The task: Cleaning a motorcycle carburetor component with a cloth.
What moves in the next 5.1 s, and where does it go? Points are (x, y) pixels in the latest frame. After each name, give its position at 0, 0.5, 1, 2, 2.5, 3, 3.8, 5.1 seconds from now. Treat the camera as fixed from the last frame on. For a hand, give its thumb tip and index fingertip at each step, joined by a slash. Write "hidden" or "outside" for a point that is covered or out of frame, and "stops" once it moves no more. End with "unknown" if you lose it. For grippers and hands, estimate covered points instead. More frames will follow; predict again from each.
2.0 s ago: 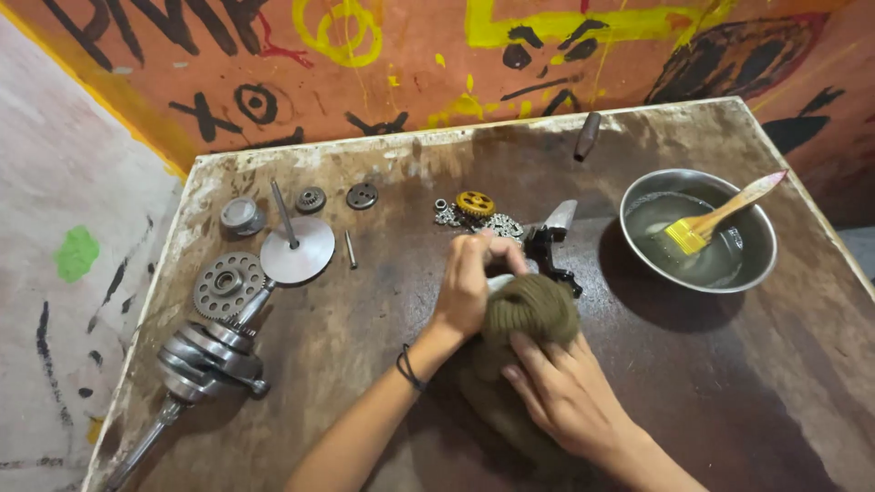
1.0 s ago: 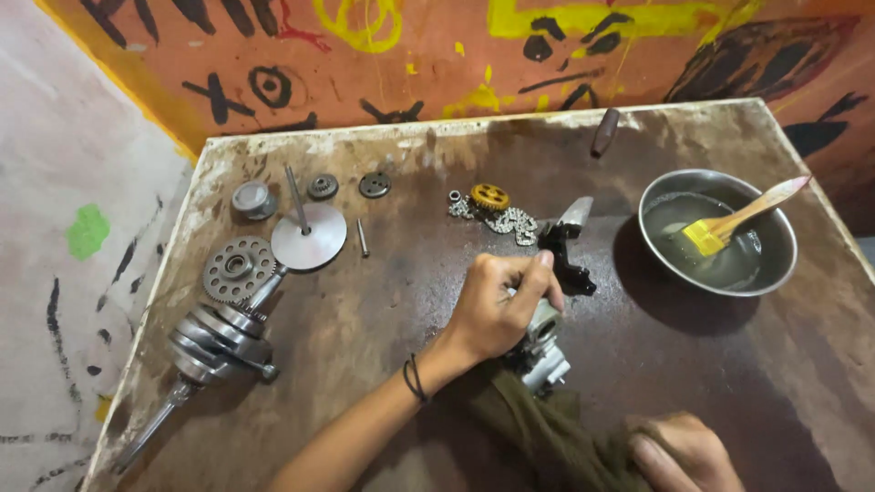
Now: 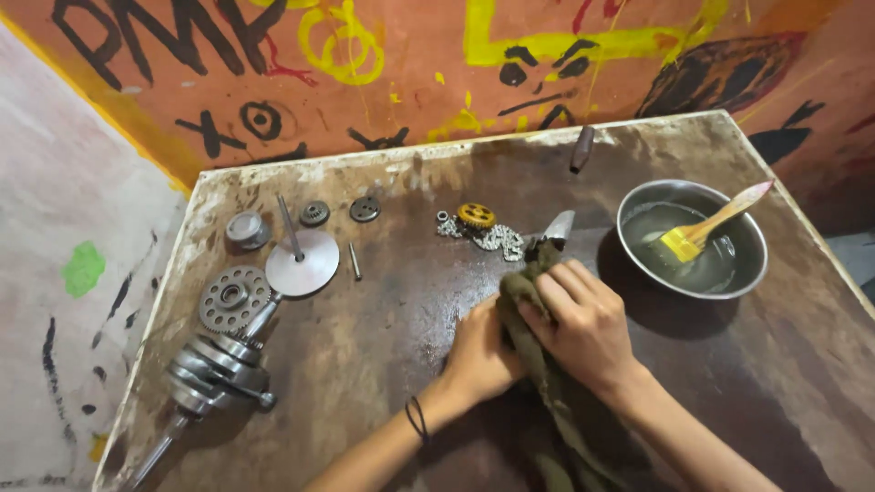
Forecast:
silver metal carburetor: (526, 344) (534, 343) (531, 345) (564, 324) (558, 335) (560, 334) (548, 342) (540, 352)
olive green cloth: (554, 376) (614, 348) (563, 384) (592, 408) (583, 411) (597, 404) (593, 416) (604, 409)
left hand: (536, 332)/(529, 305) (550, 362)/(525, 315) (554, 365)/(535, 312) (576, 344)/(549, 304) (567, 372)/(554, 315) (577, 365)/(557, 319) (556, 373)/(554, 328) (540, 354)/(546, 324)
right hand: (519, 306)/(535, 292) (640, 220)/(597, 249) (546, 299)/(541, 275) (590, 354)/(565, 306) (594, 379)/(567, 329) (611, 378)/(581, 326) (616, 381)/(583, 336) (616, 331)/(582, 291)

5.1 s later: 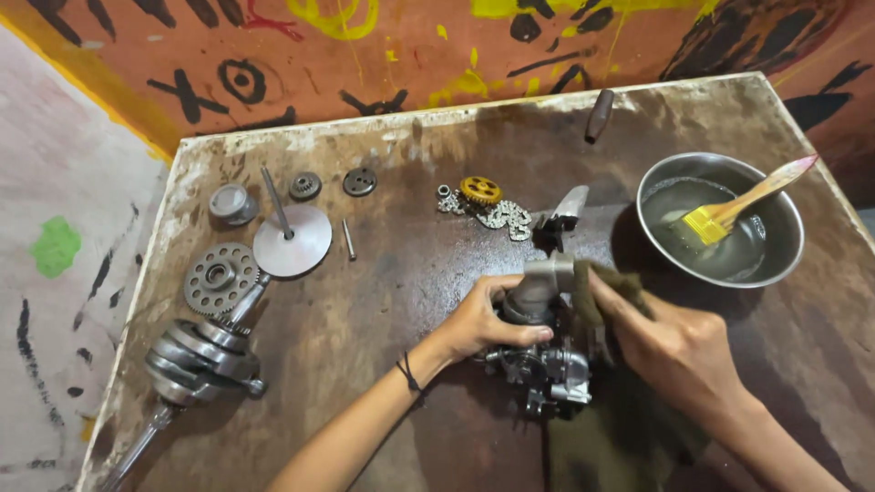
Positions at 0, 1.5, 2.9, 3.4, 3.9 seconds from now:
silver metal carburetor: (544, 335) (551, 339) (561, 325) (572, 343) (560, 327)
olive green cloth: (612, 399) (596, 429) (594, 404) (596, 421) (595, 408)
left hand: (544, 338)/(551, 305) (553, 367)/(551, 316) (566, 357)/(554, 307) (585, 388)/(627, 306) (582, 361)/(578, 323)
right hand: (628, 315)/(593, 272) (615, 364)/(581, 329) (610, 410)/(573, 342) (612, 419)/(562, 337) (613, 410)/(570, 340)

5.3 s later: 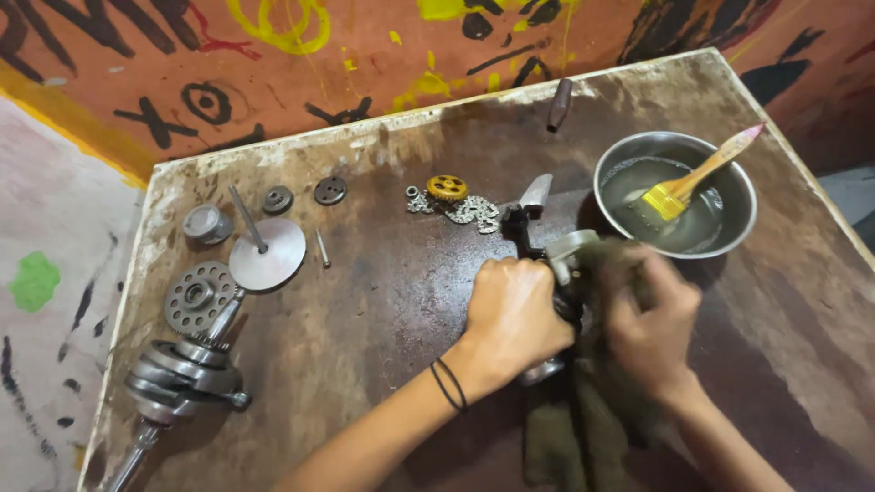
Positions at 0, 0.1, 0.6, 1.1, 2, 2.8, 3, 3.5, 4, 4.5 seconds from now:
silver metal carburetor: (558, 305) (562, 301) (550, 298) (549, 295) (529, 296) (525, 288) (528, 289) (530, 289) (531, 286) (521, 288)
olive green cloth: (595, 376) (606, 373) (585, 392) (583, 398) (572, 408) (573, 394) (590, 387) (583, 377) (578, 375) (568, 386)
left hand: (568, 316)/(536, 306) (563, 321)/(533, 307) (560, 316)/(525, 301) (546, 313)/(520, 297) (541, 310)/(505, 297) (543, 302)/(501, 293) (544, 303)/(506, 293) (542, 302)/(508, 293) (538, 304)/(504, 293) (542, 305)/(501, 290)
right hand: (607, 280)/(607, 255) (631, 266)/(620, 241) (602, 334)/(573, 289) (611, 351)/(558, 298) (575, 337)/(566, 277) (575, 320)/(554, 271) (591, 304)/(561, 257) (574, 281)/(564, 242) (563, 283)/(557, 249) (568, 298)/(549, 263)

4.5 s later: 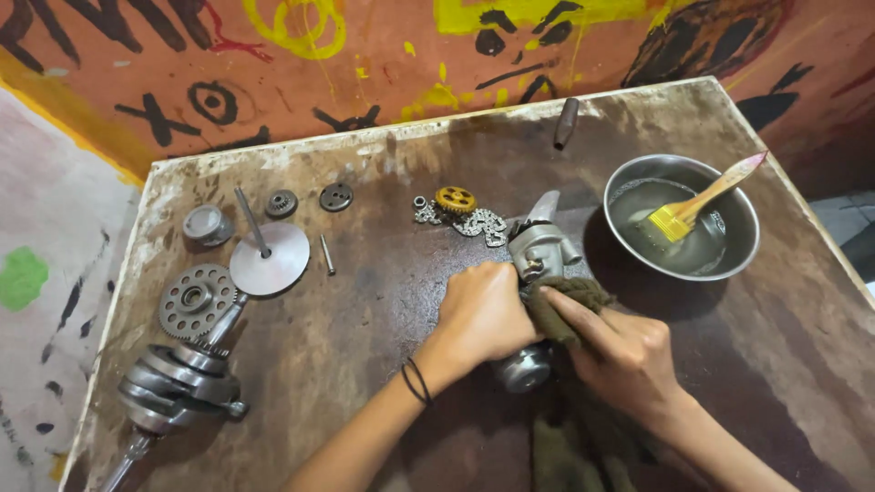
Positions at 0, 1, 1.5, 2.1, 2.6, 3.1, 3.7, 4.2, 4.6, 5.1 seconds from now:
silver metal carburetor: (532, 303) (530, 301) (532, 309) (547, 326) (567, 336) (563, 350) (565, 341) (568, 350) (568, 358) (550, 357)
olive green cloth: (581, 403) (582, 404) (598, 395) (599, 380) (608, 375) (609, 388) (613, 360) (621, 369) (618, 378) (634, 384)
left hand: (553, 321)/(511, 304) (542, 310)/(506, 306) (550, 328)/(508, 315) (569, 330)/(526, 315) (564, 352)/(543, 319) (564, 364)/(546, 323) (564, 358)/(540, 319) (563, 365)/(546, 322) (561, 374)/(549, 330) (560, 373)/(547, 333)
right hand: (580, 315)/(564, 280) (580, 336)/(561, 266) (577, 305)/(558, 227) (581, 273)/(575, 238) (607, 305)/(583, 263) (607, 330)/(568, 290) (623, 300)/(589, 264) (649, 316)/(605, 273) (652, 344)/(587, 300) (659, 365)/(592, 305)

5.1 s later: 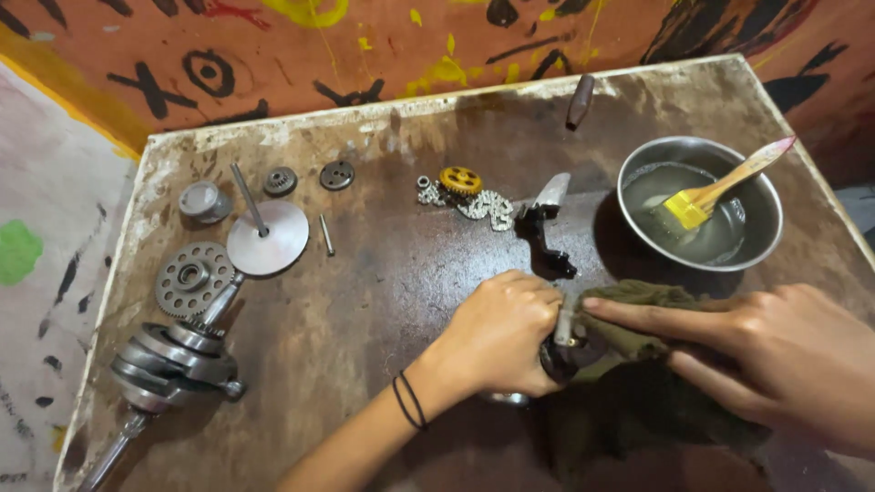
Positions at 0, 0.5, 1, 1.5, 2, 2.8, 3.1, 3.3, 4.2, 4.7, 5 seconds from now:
silver metal carburetor: (555, 353) (551, 357) (548, 354) (560, 366) (556, 362) (551, 356) (521, 356) (516, 347) (475, 347) (481, 341) (478, 337)
olive green cloth: (643, 383) (624, 385) (632, 387) (624, 394) (625, 386) (638, 384) (602, 386) (605, 385) (549, 343) stops
left hand: (565, 369)/(552, 327) (559, 372)/(545, 323) (559, 379)/(542, 333) (561, 385)/(548, 331) (563, 383)/(558, 336) (552, 378)/(542, 327) (532, 383)/(533, 322) (517, 383)/(529, 317) (494, 368)/(503, 305) (496, 364)/(498, 305) (496, 366)/(507, 294)
right hand: (669, 364)/(601, 299) (649, 375)/(589, 298) (662, 382)/(598, 304) (642, 373)/(577, 302) (635, 370)/(594, 313) (672, 386)/(619, 320) (652, 386)/(598, 326) (605, 368)/(575, 327) (540, 322)/(470, 290) (545, 316)/(482, 292) (534, 322)/(465, 295)

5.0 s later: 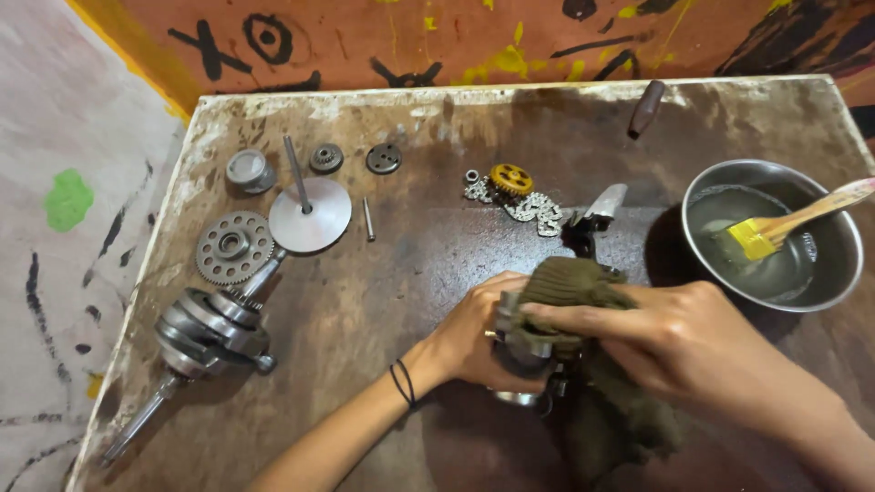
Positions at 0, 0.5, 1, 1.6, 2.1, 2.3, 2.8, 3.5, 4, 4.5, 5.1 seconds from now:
silver metal carburetor: (524, 353) (540, 373) (556, 372) (590, 398) (612, 408) (614, 426) (605, 445) (611, 445) (571, 383) (535, 351) (534, 346)
olive green cloth: (602, 369) (608, 384) (646, 399) (664, 430) (693, 449) (680, 460) (677, 456) (661, 427) (649, 439) (669, 384) (609, 402)
left hand: (539, 384)/(560, 312) (555, 400)/(581, 322) (567, 408)/(585, 336) (592, 426)/(611, 367) (595, 426)/(611, 372) (593, 431)/(612, 378) (576, 452)/(616, 414) (582, 450)/(611, 400) (563, 411)/(584, 339) (560, 373)/(567, 342) (551, 344)/(559, 303)
right hand: (589, 347)/(522, 310) (623, 382)/(543, 327) (686, 408)/(606, 353) (730, 452)/(661, 404) (732, 447)/(683, 392) (709, 450)/(648, 384) outside/(653, 449) (660, 467)/(666, 425) (613, 407)/(624, 368) (672, 346)/(726, 291) (578, 344)/(566, 315)

